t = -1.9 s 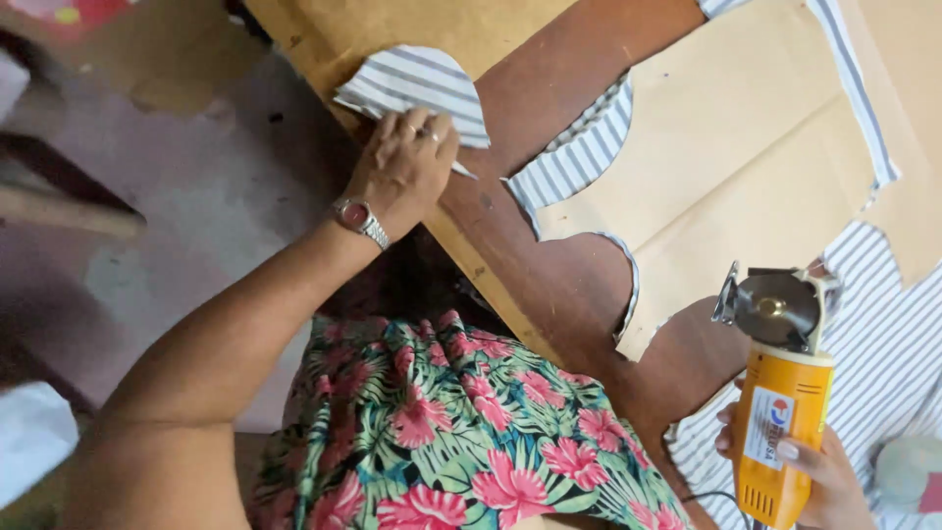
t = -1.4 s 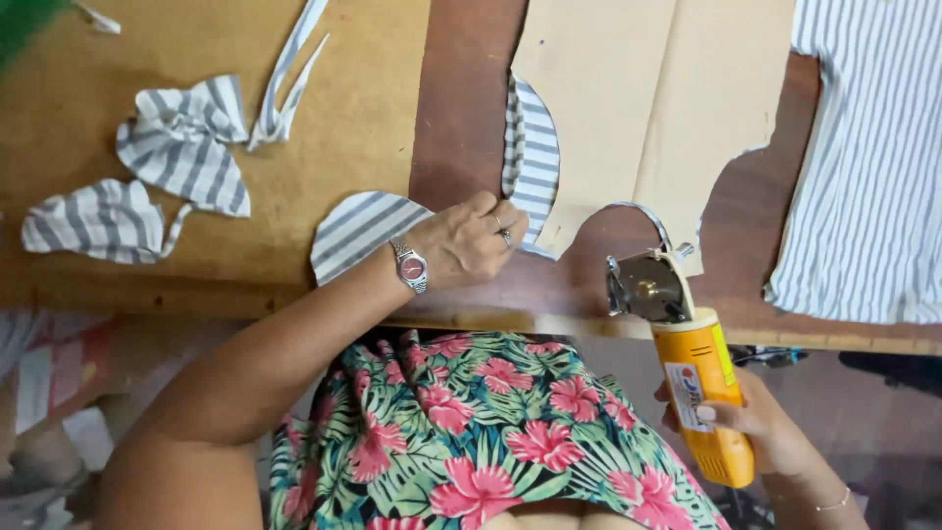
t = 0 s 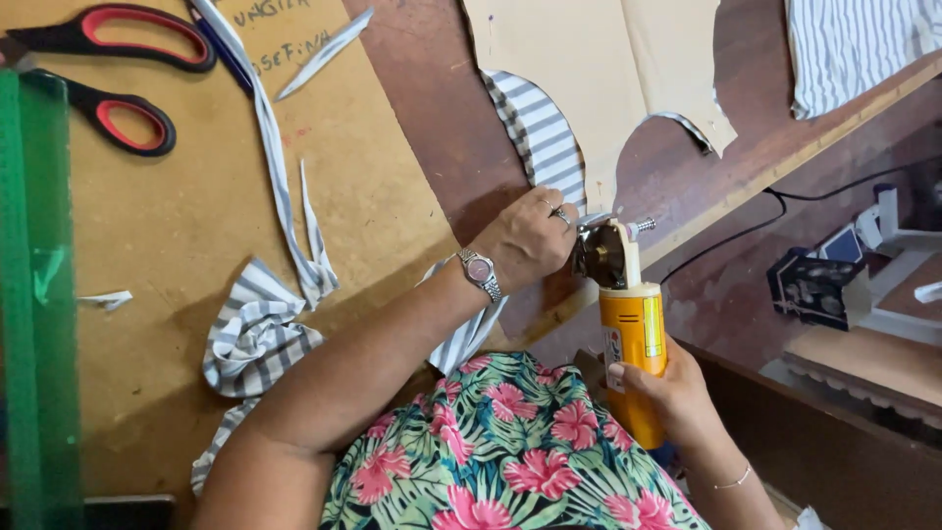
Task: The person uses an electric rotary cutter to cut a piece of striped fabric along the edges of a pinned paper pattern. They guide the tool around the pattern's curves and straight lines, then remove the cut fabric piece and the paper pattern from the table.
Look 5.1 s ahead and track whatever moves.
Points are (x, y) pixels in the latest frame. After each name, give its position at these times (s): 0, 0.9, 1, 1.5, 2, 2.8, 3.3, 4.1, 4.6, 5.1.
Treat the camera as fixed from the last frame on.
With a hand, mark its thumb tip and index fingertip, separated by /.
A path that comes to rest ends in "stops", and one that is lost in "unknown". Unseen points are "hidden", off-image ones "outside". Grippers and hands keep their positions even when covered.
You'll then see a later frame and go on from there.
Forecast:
yellow electric rotary cutter: (630, 336) (629, 312) (628, 307) (629, 280) (624, 249) (624, 246) (621, 215) (623, 164) (621, 135) (589, 97)
left hand: (562, 210)/(563, 229) (550, 214)/(553, 242) (551, 215)/(551, 245) (546, 219)/(555, 242) (556, 223)/(558, 239) (546, 221)/(554, 243) (557, 220)/(557, 233) (556, 223)/(555, 246) (561, 228)/(560, 230) (575, 230)/(565, 242)
right hand: (615, 370)/(623, 347) (610, 341)/(619, 320) (608, 335)/(619, 315) (608, 309)/(620, 294) (593, 278)/(618, 271) (602, 280)/(617, 268) (597, 254)/(612, 237) (608, 217)/(629, 189) (624, 180)/(628, 152) (600, 151)/(595, 107)

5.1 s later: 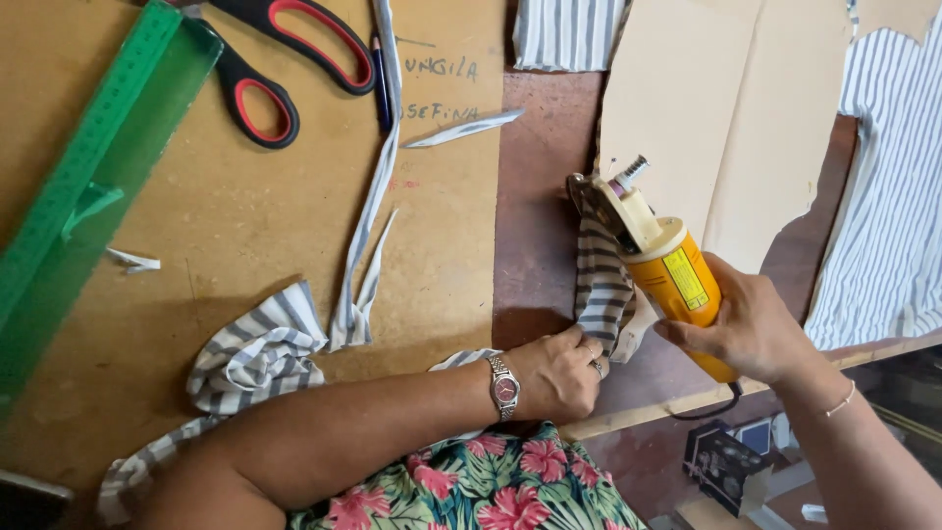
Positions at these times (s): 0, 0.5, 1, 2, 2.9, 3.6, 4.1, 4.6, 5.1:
yellow electric rotary cutter: (665, 274) (831, 358) (774, 522) outside (823, 485) (892, 314) (900, 277) (879, 244) (867, 269)
paper pattern pinned to cut striped panel: (721, 125) (721, 125) (721, 125) (721, 125) (721, 125) (725, 173) (742, 190) (777, 266) (752, 335)
crescent-shaped striped fabric scrap: (601, 280) (488, 254) (483, 308) stops
left hand: (596, 372)/(580, 377) (522, 359)/(515, 362) (611, 394)/(648, 306) (592, 401)/(621, 353) (687, 335)/(699, 260) (706, 295)/(703, 295) (720, 297)/(718, 310) (730, 371)/(719, 369) (663, 432)/(653, 434)
right hand: (659, 328)/(664, 280) (846, 436)/(774, 354) outside/(745, 491) outside outside/(797, 467) (903, 343)/(879, 317) (882, 295)/(900, 283) (859, 288)/(901, 280) (829, 280)/(873, 252)

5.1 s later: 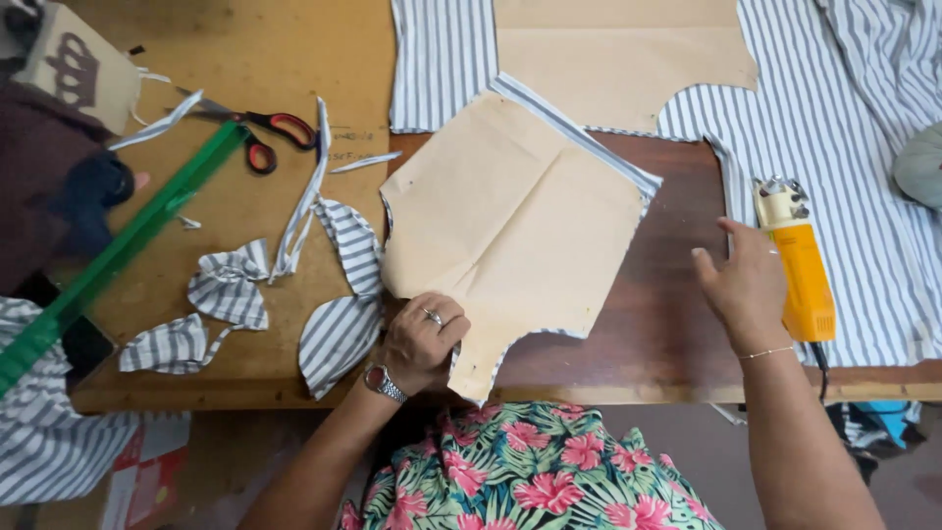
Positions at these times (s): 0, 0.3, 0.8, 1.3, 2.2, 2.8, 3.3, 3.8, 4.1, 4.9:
paper pattern pinned to cut striped panel: (508, 228) (460, 274) (233, 229) (192, 234) (103, 126) (103, 126) (87, 94) (86, 93) (101, 102) (169, 114)
half-round striped fabric scrap: (337, 340) (337, 340) (337, 340) (337, 340) (341, 330) (429, 348) (429, 348) (429, 348) (429, 348) hidden
crescent-shaped striped fabric scrap: (353, 244) (353, 244) (353, 244) (353, 244) (328, 280) (385, 252) (363, 246) (325, 138) (373, 151) (507, 348)
crumpled striped fabric scrap: (230, 284) (230, 284) (230, 284) (230, 284) (275, 281) (380, 226) (357, 252) (325, 154) (378, 154) (500, 352)
small striped fabric scrap with tail: (166, 346) (166, 346) hidden hidden (230, 342) (349, 304) (376, 305) (419, 283) (378, 269) hidden
long thin striped fabric strip: (311, 188) (311, 188) (311, 188) (311, 188) (311, 188) (359, 194) (322, 185) (351, 123) (354, 181) (522, 313)
short pointed fabric strip: (365, 162) (365, 162) hidden hidden hidden hidden hidden (356, 113) (381, 163) hidden
left hand: (458, 314)/(460, 327) (381, 342)/(392, 343) (64, 325)/(102, 277) (30, 265)/(56, 248) (288, 316)/(279, 295) (291, 217)/(294, 203) (226, 124)/(230, 118) (193, 97)/(198, 91) (200, 107)/(202, 97) (383, 289)/(375, 257)
right hand: (702, 253)/(729, 221) (574, 237)/(606, 224) (429, 216)/(428, 215) (360, 153)/(340, 141) (350, 297)/(346, 290) (389, 197)/(393, 200) (364, 245)/(364, 228) (324, 175)/(330, 136) (363, 171)/(357, 144) (484, 379)/(505, 357)

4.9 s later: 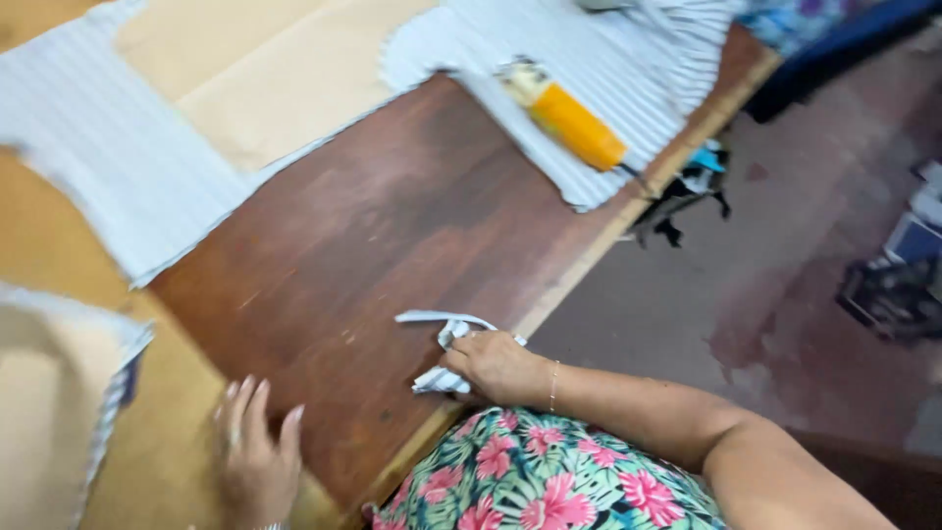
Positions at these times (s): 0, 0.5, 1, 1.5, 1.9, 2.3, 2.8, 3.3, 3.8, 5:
yellow electric rotary cutter: (567, 118) (567, 118) (567, 118) (567, 118) (567, 118) (587, 108) (604, 87) (390, 217) (269, 230) (181, 144)
crescent-shaped striped fabric scrap: (449, 361) (746, 345) hidden hidden hidden hidden hidden hidden hidden hidden
crumpled striped fabric scrap: (446, 368) (729, 353) hidden hidden hidden hidden hidden hidden hidden hidden
long thin striped fabric strip: (442, 318) (732, 384) hidden hidden hidden hidden hidden hidden hidden hidden
right hand: (450, 402)/(452, 370) (732, 330)/(723, 332) (701, 282)/(702, 280) (671, 323)/(676, 332) (607, 129)/(631, 95) (580, 150)/(612, 128) (609, 120)/(599, 108) (391, 252)/(407, 241) (257, 266)/(291, 251) (159, 175)/(204, 165)

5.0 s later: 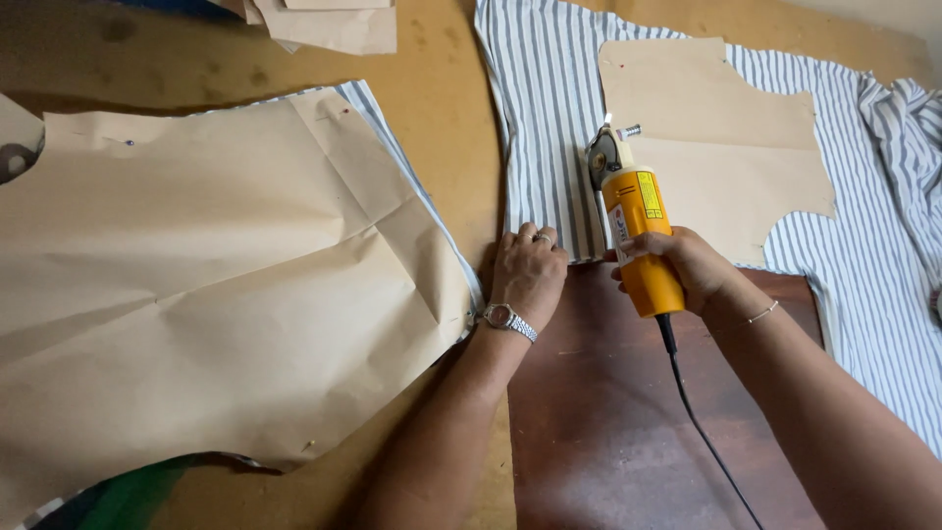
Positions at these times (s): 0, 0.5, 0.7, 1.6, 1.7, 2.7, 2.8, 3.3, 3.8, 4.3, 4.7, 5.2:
yellow electric rotary cutter: (636, 224) (618, 144) (611, 104) (868, 308) (927, 436) outside (934, 515) (884, 436) (856, 397) (849, 355) (857, 371) outside
left hand: (559, 259)/(559, 265) (558, 259)/(558, 267) (556, 258)/(560, 265) (560, 267)/(550, 230) (571, 271)/(548, 221) (694, 318)/(696, 298) (700, 318)/(700, 302) (692, 268)/(693, 251) (696, 251)/(691, 256) (702, 246)/(697, 253) (699, 248)/(695, 253) (736, 269)/(736, 265)
right hand: (618, 247)/(617, 242) (602, 159)/(602, 158) (595, 118)/(595, 119) (922, 347)/(809, 302) outside/(859, 413) outside/(903, 513) outside/(890, 494) (892, 464)/(851, 442) (852, 422)/(831, 409) (839, 374)/(819, 368) (851, 388)/(822, 383) outside/(925, 457)

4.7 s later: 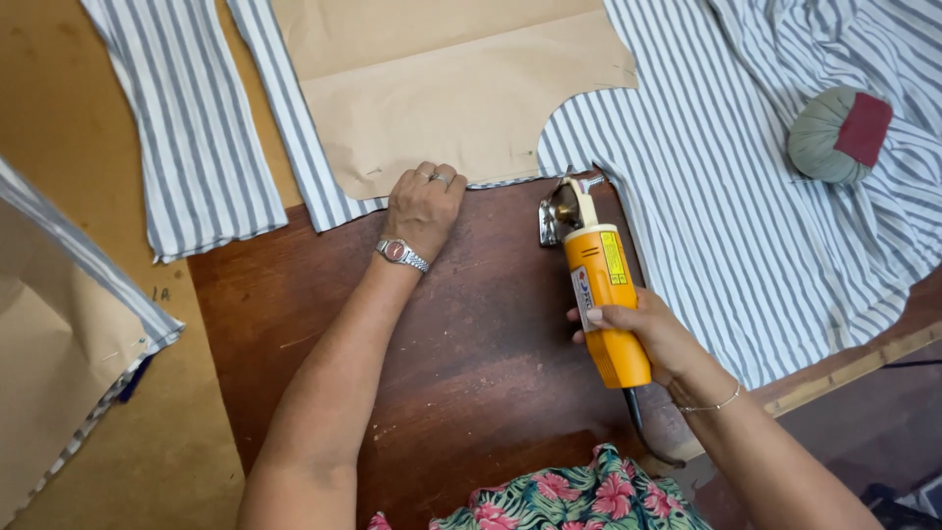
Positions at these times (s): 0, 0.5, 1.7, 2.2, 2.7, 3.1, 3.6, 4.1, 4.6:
yellow electric rotary cutter: (601, 286) (745, 378) (915, 340) (891, 252) (922, 323) outside (929, 433) (719, 460) (701, 425)
brown paper bodice pattern with rounded hem: (449, 74) (449, 74) (449, 74) (449, 74) (448, 200) (461, 229) (447, 224) stops
large sheet of striped fabric: (736, 177) (736, 177) (736, 177) (736, 177) (771, 198) (780, 212) (757, 234) stops
gray and red pincushion: (839, 135) (839, 135) (839, 135) (839, 135) (886, 198) (909, 217) (890, 217) stops
left hand: (456, 182)/(456, 189) (477, 199)/(475, 195) (534, 294)/(535, 283) (356, 244)/(371, 227) (384, 402)/(401, 395) (428, 434)/(442, 432) (522, 391)/(520, 377) (606, 229)/(632, 209) (615, 224)/(640, 207)
right hand: (579, 311)/(580, 305) (768, 436)/(694, 362) (937, 380)/(859, 319) (892, 286)/(848, 249) (916, 360)/(888, 313) outside/(923, 333) (925, 478)/(880, 422) (700, 503)/(705, 475) (681, 464)/(681, 434)

